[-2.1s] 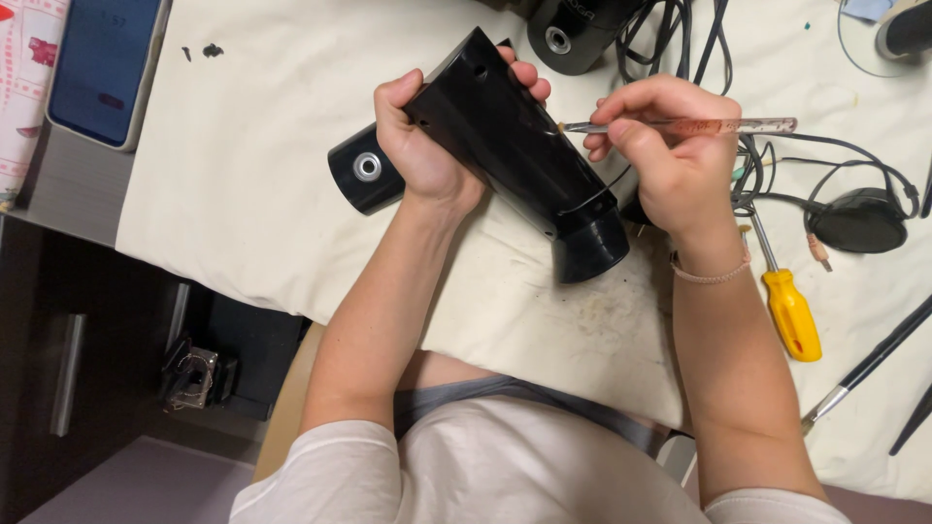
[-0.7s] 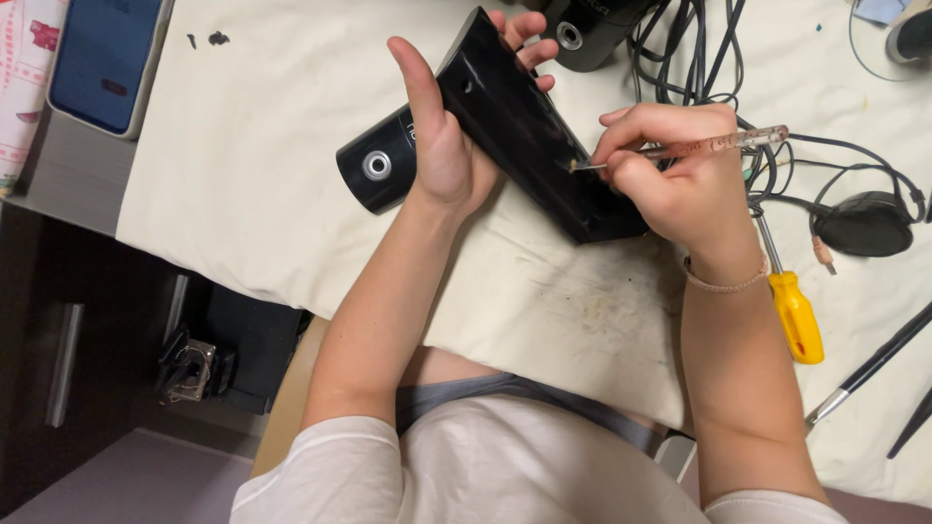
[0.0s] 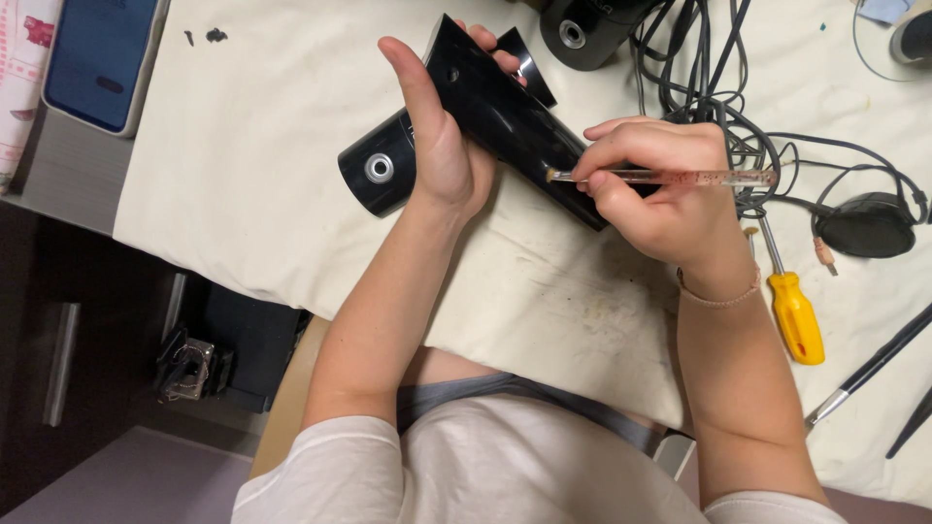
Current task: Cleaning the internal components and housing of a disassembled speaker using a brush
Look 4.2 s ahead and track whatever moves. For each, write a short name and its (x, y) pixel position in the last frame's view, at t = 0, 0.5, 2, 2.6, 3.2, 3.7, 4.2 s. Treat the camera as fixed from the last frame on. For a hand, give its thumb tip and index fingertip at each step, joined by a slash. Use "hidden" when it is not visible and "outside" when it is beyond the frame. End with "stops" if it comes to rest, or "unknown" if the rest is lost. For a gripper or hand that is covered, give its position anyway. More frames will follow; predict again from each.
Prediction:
small brush with clear, red-speckled handle: (663, 176) (658, 205) (660, 168) (702, 137) (714, 131) (713, 135) (688, 156)
left hand: (378, 47)/(471, 37) (379, 43)/(489, 53) (383, 42)/(478, 15) (415, 78)/(509, 19) (407, 92)/(507, 31) (408, 92)/(507, 31) (415, 75)/(501, 27)
right hand: (600, 168)/(583, 177) (594, 184)/(575, 199) (597, 164)/(580, 175) (635, 148)/(616, 154) (647, 133)/(625, 136) (649, 141)/(626, 144) (633, 156)/(611, 170)

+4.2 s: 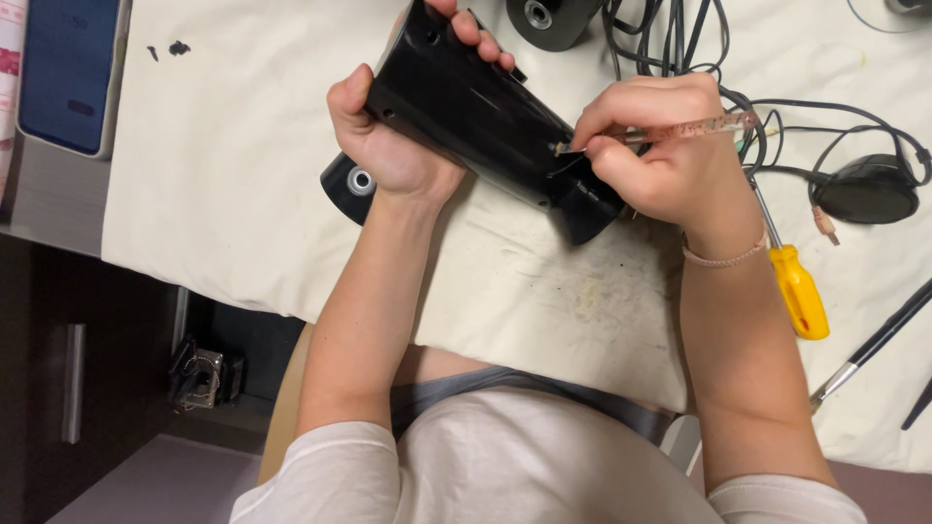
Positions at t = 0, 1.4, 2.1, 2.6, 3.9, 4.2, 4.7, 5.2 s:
small brush with clear, red-speckled handle: (658, 134) (635, 162) (663, 191) (671, 180) (658, 154) (661, 148) (657, 149) (650, 150)
left hand: (360, 74)/(446, 15) (397, 36)/(407, 29) (383, 32)/(409, 48) (381, 31)/(411, 52) (381, 54)/(417, 34) (378, 57)/(419, 35) (372, 56)/(426, 37) (350, 43)/(478, 41)
right hand: (602, 138)/(581, 155) (572, 170)/(568, 187) (603, 180)/(594, 199) (611, 168)/(603, 174) (628, 144)/(630, 166) (633, 134)/(629, 162) (632, 136)/(622, 156) (623, 140)/(613, 161)

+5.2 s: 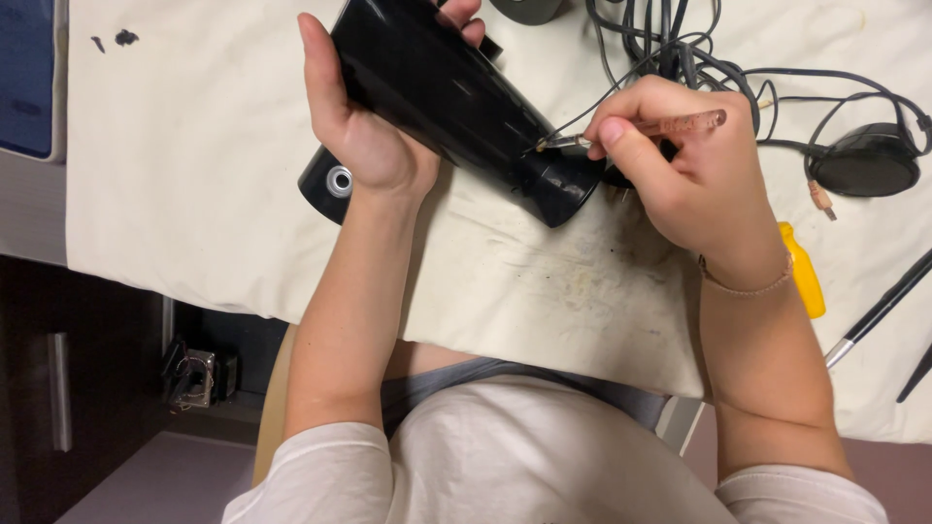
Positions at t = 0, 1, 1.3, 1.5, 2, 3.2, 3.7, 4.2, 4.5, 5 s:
black plastic speaker housing: (459, 105) (456, 113) (449, 115) (447, 113) (456, 109) (453, 108) (445, 112) (434, 137) (432, 136) (425, 143)
small brush with clear, red-speckled handle: (635, 131) (708, 117) (702, 101) (739, 107) (714, 150) (672, 136) (696, 132) (613, 145) (611, 153) (561, 225)
left hand: (298, 27)/(440, 18) (282, 61)/(427, 14) (273, 69)/(402, 22) (266, 69)/(408, 19) (279, 61)/(422, 12) (285, 69)/(415, 14) (261, 76)/(405, 14) (275, 64)/(452, 37) (270, 73)/(452, 33) (294, 76)/(431, 43)
right hand: (606, 120)/(595, 144) (675, 107)/(641, 118) (674, 89)/(638, 99) (712, 97)/(678, 107) (680, 128)/(644, 150) (646, 107)/(616, 137) (672, 112)/(648, 133) (596, 157)/(569, 156) (588, 159)/(567, 161) (535, 223)/(529, 237)

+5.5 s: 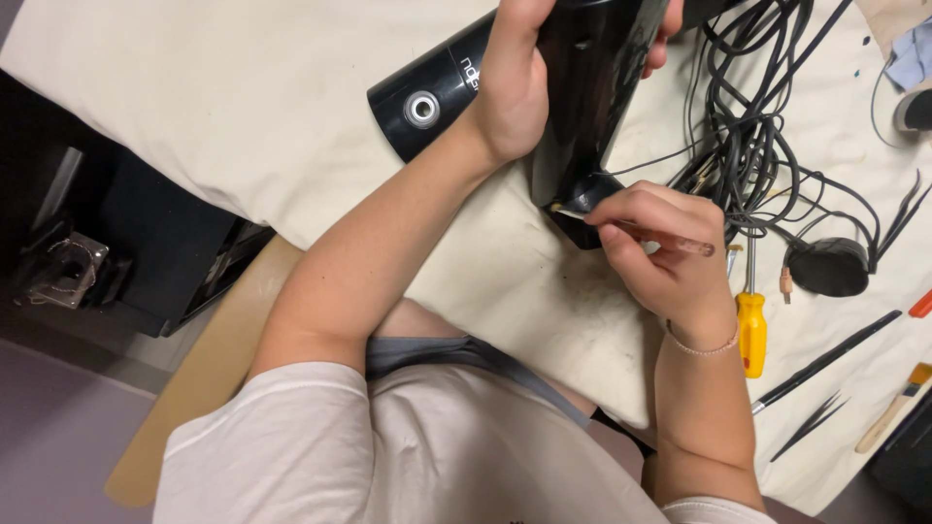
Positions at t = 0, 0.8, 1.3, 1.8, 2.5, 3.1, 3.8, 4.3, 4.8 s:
black plastic speaker housing: (588, 102) (586, 107) (590, 103) (594, 108) (602, 108) (623, 107) (634, 93) (613, 99) (577, 95)
small brush with clear, red-speckled handle: (633, 230) (670, 228) (662, 219) (675, 220) (698, 206) (722, 196) (701, 178) (702, 201) (904, 303)
left hand: outside/(665, 0) outside/(658, 19) outside/(657, 15) outside/(664, 18) outside/(670, 17) outside/(686, 27) outside outside outside
right hand: (609, 219)/(593, 227) (639, 226)/(622, 231) (633, 216)/(618, 220) (648, 227)/(632, 226) (668, 218)/(651, 219) (692, 206)/(673, 207) (679, 178)/(661, 183) (677, 205)/(658, 211) (877, 307)/(862, 332)

